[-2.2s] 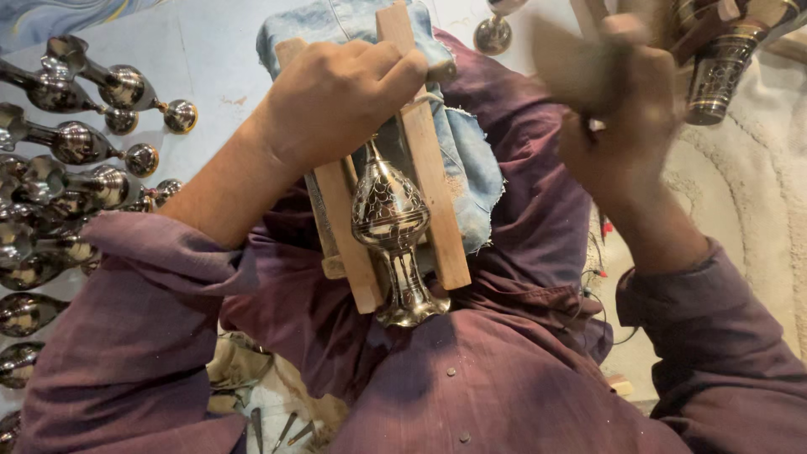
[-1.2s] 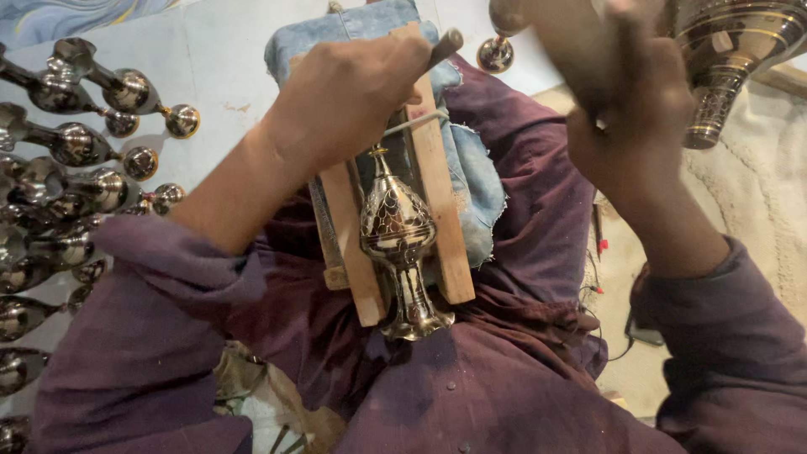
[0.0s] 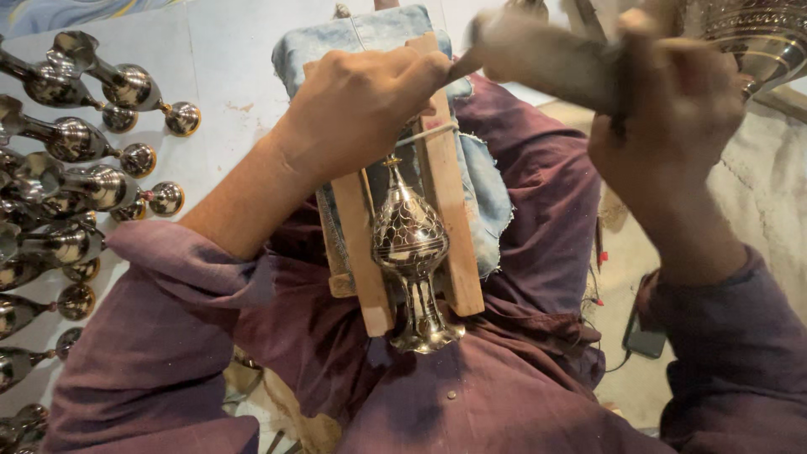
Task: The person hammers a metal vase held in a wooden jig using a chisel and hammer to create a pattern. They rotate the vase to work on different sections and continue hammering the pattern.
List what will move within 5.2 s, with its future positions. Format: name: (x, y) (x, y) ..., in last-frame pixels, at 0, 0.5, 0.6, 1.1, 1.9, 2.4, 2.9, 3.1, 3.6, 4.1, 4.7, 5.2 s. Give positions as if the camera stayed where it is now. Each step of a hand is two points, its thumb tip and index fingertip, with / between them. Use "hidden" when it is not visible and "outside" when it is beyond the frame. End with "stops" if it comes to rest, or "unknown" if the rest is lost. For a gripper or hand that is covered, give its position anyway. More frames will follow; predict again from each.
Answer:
thin metal chisel: (451, 72) (420, 120) (430, 119) (421, 72) (408, 116) (417, 80) (389, 105) (393, 101) (405, 93) (387, 100) (369, 107) (361, 116)
wooden stick mallet: (574, 69) (548, 109) (601, 118) (648, 39) (547, 83) (595, 21) outside (534, 77) outside (483, 56) outside (407, 48)
left hand: (423, 92)/(428, 71) (413, 123)/(415, 103) (408, 124)/(409, 105) (422, 99)/(415, 64) (403, 116)/(398, 104) (419, 96)/(408, 68) (401, 110)/(389, 94) (393, 144)/(380, 134) (413, 108)/(399, 82) (397, 126)/(385, 108) (391, 109)/(376, 106) (381, 115)/(378, 109)
right hand: (626, 109)/(625, 45) (616, 91)/(612, 44) (631, 85)/(627, 37) (617, 88)/(671, 30) (653, 54)/(656, 36) (661, 25)/outside (660, 8)/outside (650, 8)/outside (619, 3)/outside (583, 4)/outside outside (557, 20)/outside

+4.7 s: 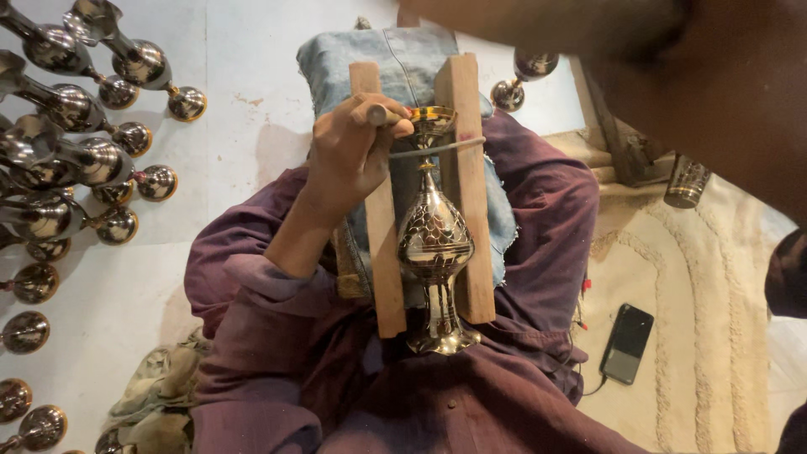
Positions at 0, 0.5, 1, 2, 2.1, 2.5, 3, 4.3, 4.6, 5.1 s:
thin metal chisel: (383, 117) (371, 125) (388, 116) (426, 95) (431, 93) (413, 123) (399, 127) (443, 143) (483, 121) (373, 83)
wooden stick mallet: (555, 23) (435, 66) (423, 115) (518, 37) (560, 24) (581, 34) (549, 89) (568, 148) (590, 140) (533, 282)
left hand: (403, 122)/(391, 117) (390, 127)/(389, 120) (380, 146)/(387, 130) (436, 124)/(419, 97) (437, 123)/(424, 98) (426, 132)/(421, 112) (419, 135)/(411, 128) (424, 143)/(438, 124) (456, 134)/(459, 123) (382, 98)/(379, 92)
right hand: (611, 46)/(617, 42) (577, 62)/(579, 38) (565, 71)/(553, 33) (607, 62)/(605, 28) (619, 63)/(618, 35) (624, 76)/(644, 37) (620, 69)/(640, 33) (620, 129)/(636, 114) (584, 150)/(605, 131) (514, 341)/(493, 295)

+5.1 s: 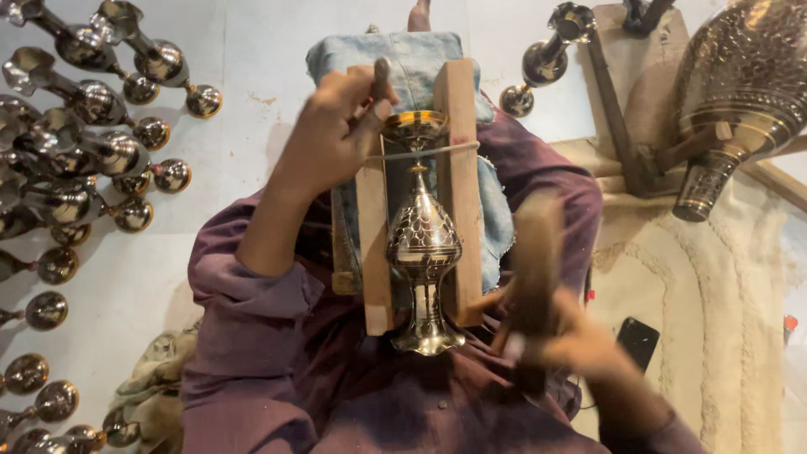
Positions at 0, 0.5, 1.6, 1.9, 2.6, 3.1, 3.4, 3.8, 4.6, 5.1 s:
thin metal chisel: (381, 86) (457, 68) (404, 88) (487, 82) (474, 94) (455, 120) (465, 86) (445, 100) (446, 86) (419, 128)
wooden stick mallet: (535, 290) (498, 338) (569, 191) (585, 139) (622, 94) (608, 146) (658, 82) (664, 74) (585, 58) (596, 56)
left hand: (390, 101)/(387, 95) (442, 91)/(432, 87) (436, 116)/(418, 70) (460, 109)/(474, 79) (447, 105)/(452, 89) (454, 134)/(446, 104) (442, 110)/(461, 67) (444, 121)/(438, 96) (440, 116)/(445, 76) (419, 125)/(414, 110)
right hand: (512, 348)/(494, 301) (494, 400)/(444, 324) (536, 251)/(554, 224) (551, 197)/(585, 181) (614, 122)/(637, 100) (612, 122)/(649, 104) (613, 115)/(663, 76) (627, 95)/(647, 72) (618, 75)/(659, 61) (631, 56)/(656, 38)

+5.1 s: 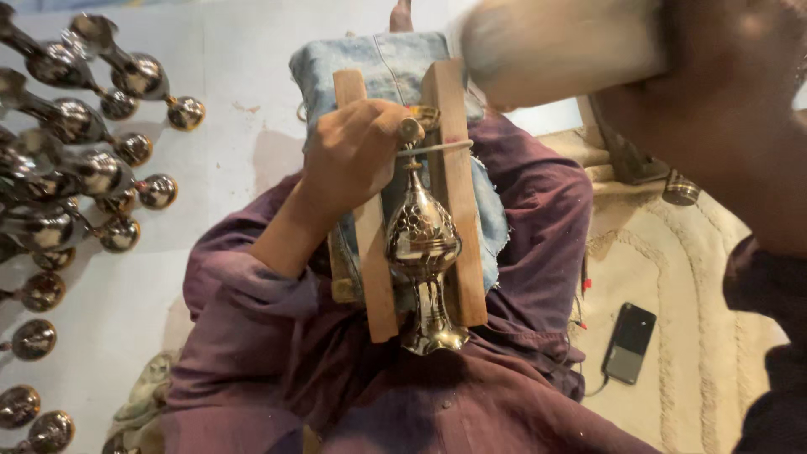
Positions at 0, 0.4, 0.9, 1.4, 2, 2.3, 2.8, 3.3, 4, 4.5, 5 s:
thin metal chisel: (409, 129) (398, 95) (388, 112) (379, 126) (361, 114) (369, 121) (383, 132) (388, 111) (393, 114) (416, 122) (405, 123)
wooden stick mallet: (580, 48) (540, 24) (499, 23) (457, 68) (408, 48) (358, 85) (431, 59) (422, 39) (538, 14) (519, 45) (515, 87)
left hand: (408, 125)/(403, 111) (413, 115)/(402, 89) (412, 124)/(397, 111) (398, 120)/(385, 115) (395, 116)/(384, 120) (393, 128)/(391, 119) (409, 137)/(396, 128) (417, 126)/(396, 119) (424, 127)/(409, 116) (427, 128)/(418, 107) (414, 135)/(415, 121)
right hand: (614, 47)/(638, 27) (616, 51)/(628, 39) (595, 48)/(605, 38) (585, 30)/(589, 12) (562, 42)/(570, 19) (544, 55)/(549, 29) (575, 52)/(580, 23) (571, 50)/(574, 20) (577, 52)/(596, 18) (602, 60)/(610, 46) (606, 73)/(617, 42)

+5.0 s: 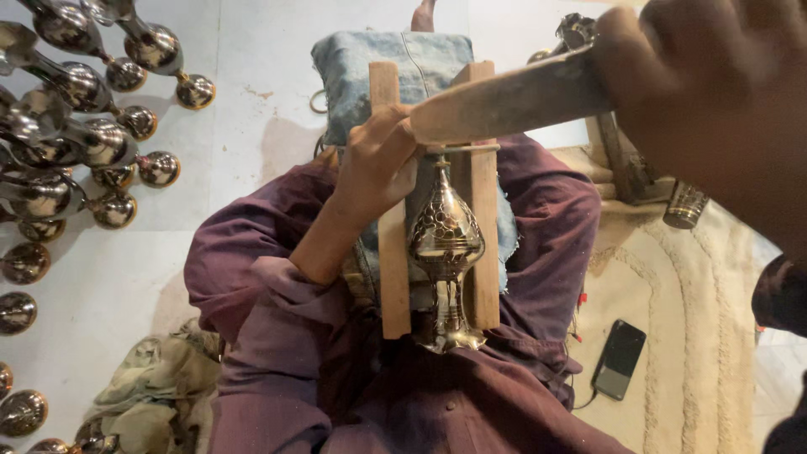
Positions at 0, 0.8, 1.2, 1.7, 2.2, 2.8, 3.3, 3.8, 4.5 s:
small engraved metal vase: (445, 238) (445, 238) (445, 238) (445, 238) (445, 238) (439, 228) (433, 227) (431, 236) (432, 240)
thin metal chisel: (420, 123) (402, 123) (423, 119) (461, 117) (362, 55) (412, 86) (448, 70) (456, 68) (483, 81)
wooden stick mallet: (536, 96) (435, 72) (479, 37) (583, 95) (577, 230) (507, 362) (451, 384) (453, 380) (519, 192)
left hand: (427, 136)/(431, 122) (427, 130)/(411, 124) (445, 133)/(428, 129) (464, 132)/(452, 116) (392, 87)/(393, 74) (393, 105)/(402, 90) (437, 85)/(428, 78) (437, 85)/(449, 70) (451, 109)/(466, 78)
right hand: (628, 89)/(644, 58) (578, 77)/(588, 46) (594, 78)/(608, 47) (654, 122)/(677, 92) (536, 283)/(534, 247) (492, 413)/(469, 344) (451, 416)/(433, 357) (471, 413)/(454, 370) (500, 257)/(515, 217)

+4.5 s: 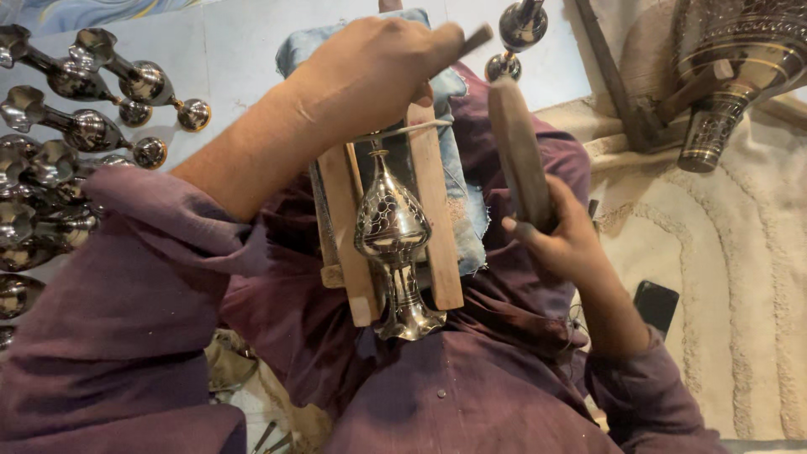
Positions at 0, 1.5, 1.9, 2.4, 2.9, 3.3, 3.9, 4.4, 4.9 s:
thin metal chisel: (456, 50) (451, 68) (446, 78) (439, 92) (437, 61) (424, 80) (405, 64) (421, 69) (408, 109)
wooden stick mallet: (522, 158) (571, 80) (569, 83) (547, 90) (635, 53) (610, 53) (610, 41) (646, 7) (545, 80)
left hand: (429, 86)/(438, 51) (420, 92)/(438, 64) (411, 86)/(426, 71) (421, 104)/(420, 83) (421, 95)/(428, 57) (415, 104)/(408, 73) (416, 95)/(408, 53) (423, 93)/(416, 57) (403, 109)/(398, 97)
right hand: (510, 226)/(523, 183) (572, 140)/(613, 77) (578, 131)/(616, 65) (584, 132)/(617, 75) (591, 111)/(632, 54) (604, 99)/(625, 23) (632, 98)/(653, 24) (629, 52)/outside (636, 59)/(615, 20)

